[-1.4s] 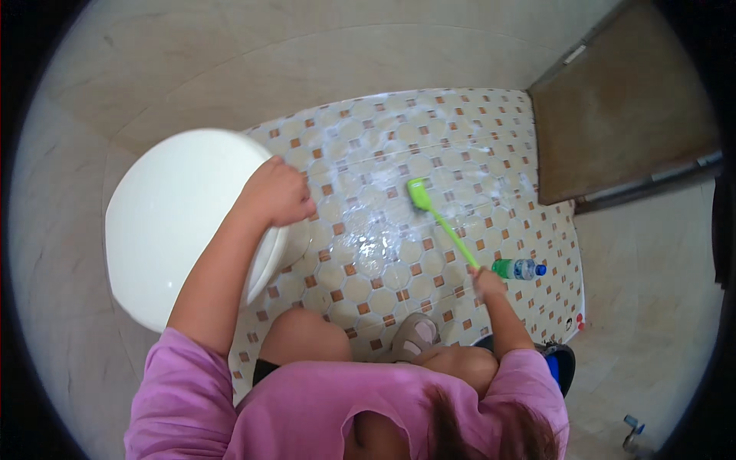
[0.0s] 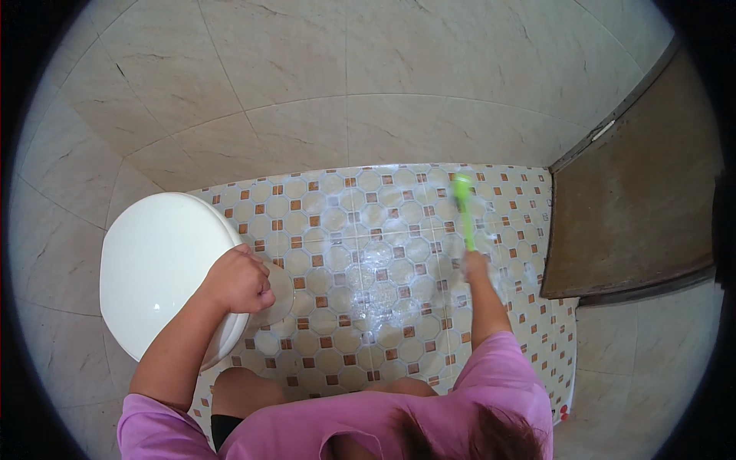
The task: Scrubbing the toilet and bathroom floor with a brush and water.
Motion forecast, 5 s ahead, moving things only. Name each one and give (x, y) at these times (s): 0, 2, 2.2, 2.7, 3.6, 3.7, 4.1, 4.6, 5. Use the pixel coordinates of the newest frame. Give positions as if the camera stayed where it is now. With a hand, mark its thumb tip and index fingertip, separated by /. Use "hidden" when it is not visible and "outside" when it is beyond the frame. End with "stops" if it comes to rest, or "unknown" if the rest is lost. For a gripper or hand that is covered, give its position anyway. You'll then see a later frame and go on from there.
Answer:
green long-handled scrub brush: (467, 223) (342, 209) (384, 214) (401, 237) (370, 238) (377, 217) (360, 221) (381, 228) (386, 259)
left hand: (264, 294)/(254, 292) (257, 293)/(246, 294) (271, 287)/(259, 289) (272, 279)/(261, 280) (274, 276)/(262, 274) stops
right hand: (463, 251)/(467, 262) (332, 211)/(330, 214) (349, 227)/(346, 231) (441, 265)/(440, 254) (390, 251)/(391, 249) (392, 247)/(394, 242) (371, 251)/(376, 249) (398, 256)/(400, 254) (383, 289)/(388, 284)

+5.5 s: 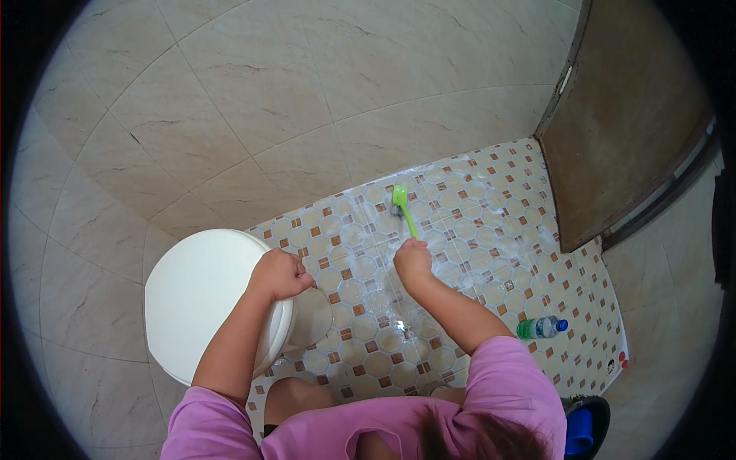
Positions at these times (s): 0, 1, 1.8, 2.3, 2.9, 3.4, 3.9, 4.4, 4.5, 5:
green long-handled scrub brush: (411, 224) (456, 259) (473, 269) (468, 311) (474, 297) (528, 273) (466, 251) (498, 220) (458, 220) (474, 190)
left hand: (303, 282)/(292, 282) (296, 280)/(288, 279) (296, 279)/(288, 280) (298, 280)/(289, 281) (296, 278)/(289, 279) (298, 279)/(291, 280) (293, 282)/(285, 282) (289, 285)/(281, 289) stops
right hand: (403, 257)/(407, 252) (445, 284)/(451, 275) (486, 306)/(496, 307) (501, 345)/(512, 346) (501, 334)/(510, 339) (520, 303)/(525, 309) (493, 283)/(501, 289) (491, 248)/(498, 253) (474, 252)/(482, 256) (482, 216)/(487, 222)

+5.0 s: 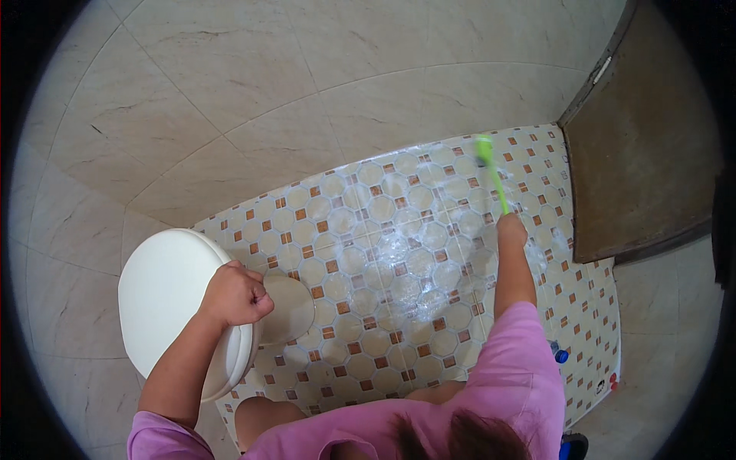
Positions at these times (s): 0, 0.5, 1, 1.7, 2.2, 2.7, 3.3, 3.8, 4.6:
green long-handled scrub brush: (497, 184) (468, 198) (454, 247) (443, 303) (497, 323) (517, 306) (483, 294) (470, 248) (375, 331)
left hand: (261, 300)/(253, 304) (258, 300)/(250, 303) (262, 296)/(252, 297) (271, 295)/(261, 290) (272, 295)/(262, 290) (269, 292)/(264, 286) (270, 287)/(264, 282) (262, 311)/(258, 308) (270, 310)/(265, 313)
right hand: (501, 216)/(506, 223) (483, 236)/(490, 240) (491, 284)/(501, 286) (478, 346)/(490, 345) (501, 373)/(511, 376) (508, 349)/(514, 356) (498, 340)/(508, 343) (469, 300)/(479, 304) (397, 380)/(412, 389)

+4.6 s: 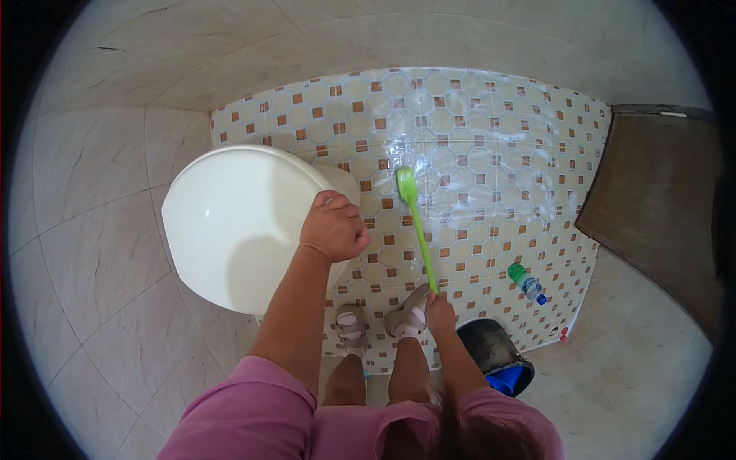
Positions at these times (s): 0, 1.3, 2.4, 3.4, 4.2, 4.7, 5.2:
green long-handled scrub brush: (420, 235) (406, 147) (444, 247) (470, 242) (484, 257) (487, 238) (520, 241)
left hand: (363, 230)/(355, 231) (369, 233)/(362, 233) (354, 258)/(350, 254) (356, 252)/(352, 248) (358, 250)/(354, 248) (356, 253)/(355, 250) (362, 255)/(359, 253)
right hand: (432, 282)/(439, 289) (413, 207)/(423, 216) (425, 273)/(414, 279) (438, 253)/(419, 259) (469, 296)/(487, 285) (465, 268)/(484, 259) (495, 266)/(509, 260)

